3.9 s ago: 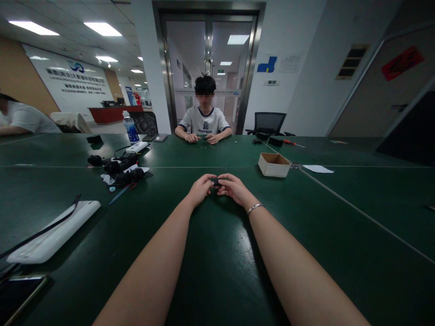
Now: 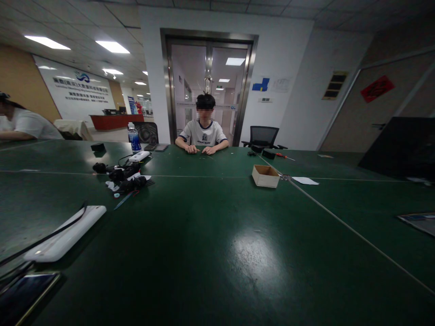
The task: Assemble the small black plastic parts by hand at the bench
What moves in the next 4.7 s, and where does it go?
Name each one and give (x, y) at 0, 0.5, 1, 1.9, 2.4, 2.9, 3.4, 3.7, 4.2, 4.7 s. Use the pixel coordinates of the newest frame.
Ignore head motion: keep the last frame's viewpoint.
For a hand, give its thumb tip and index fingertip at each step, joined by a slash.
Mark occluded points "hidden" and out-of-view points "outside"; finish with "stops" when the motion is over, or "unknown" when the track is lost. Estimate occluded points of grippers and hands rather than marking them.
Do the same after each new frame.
small black plastic part: hidden (246, 214) (223, 194) (217, 194) stops

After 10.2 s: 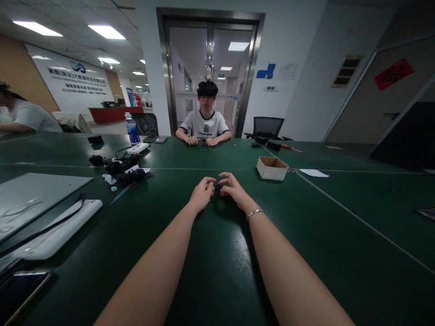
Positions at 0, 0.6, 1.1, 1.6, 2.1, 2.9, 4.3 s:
right hand: (219, 187)/(219, 178) (217, 187)/(217, 179) (217, 186)/(215, 180) (218, 185)/(216, 183) (218, 186)/(216, 185) (218, 185)/(216, 185) (214, 196)/(214, 192)

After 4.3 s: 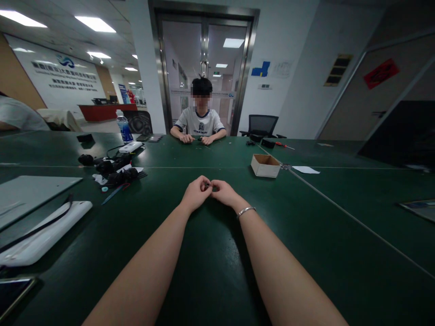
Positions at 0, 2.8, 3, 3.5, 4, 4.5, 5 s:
small black plastic part: (209, 187) (212, 182) (206, 179) stops
left hand: (212, 186)/(210, 185) (210, 181)/(210, 179) (203, 179)/(205, 176) (205, 181)/(210, 179) (203, 176)/(202, 185) (199, 173)/(199, 189) (200, 174)/(201, 190)
right hand: (209, 193)/(209, 189) (322, 222)/(314, 203) (221, 184)/(222, 179) (210, 177)/(210, 178) stops

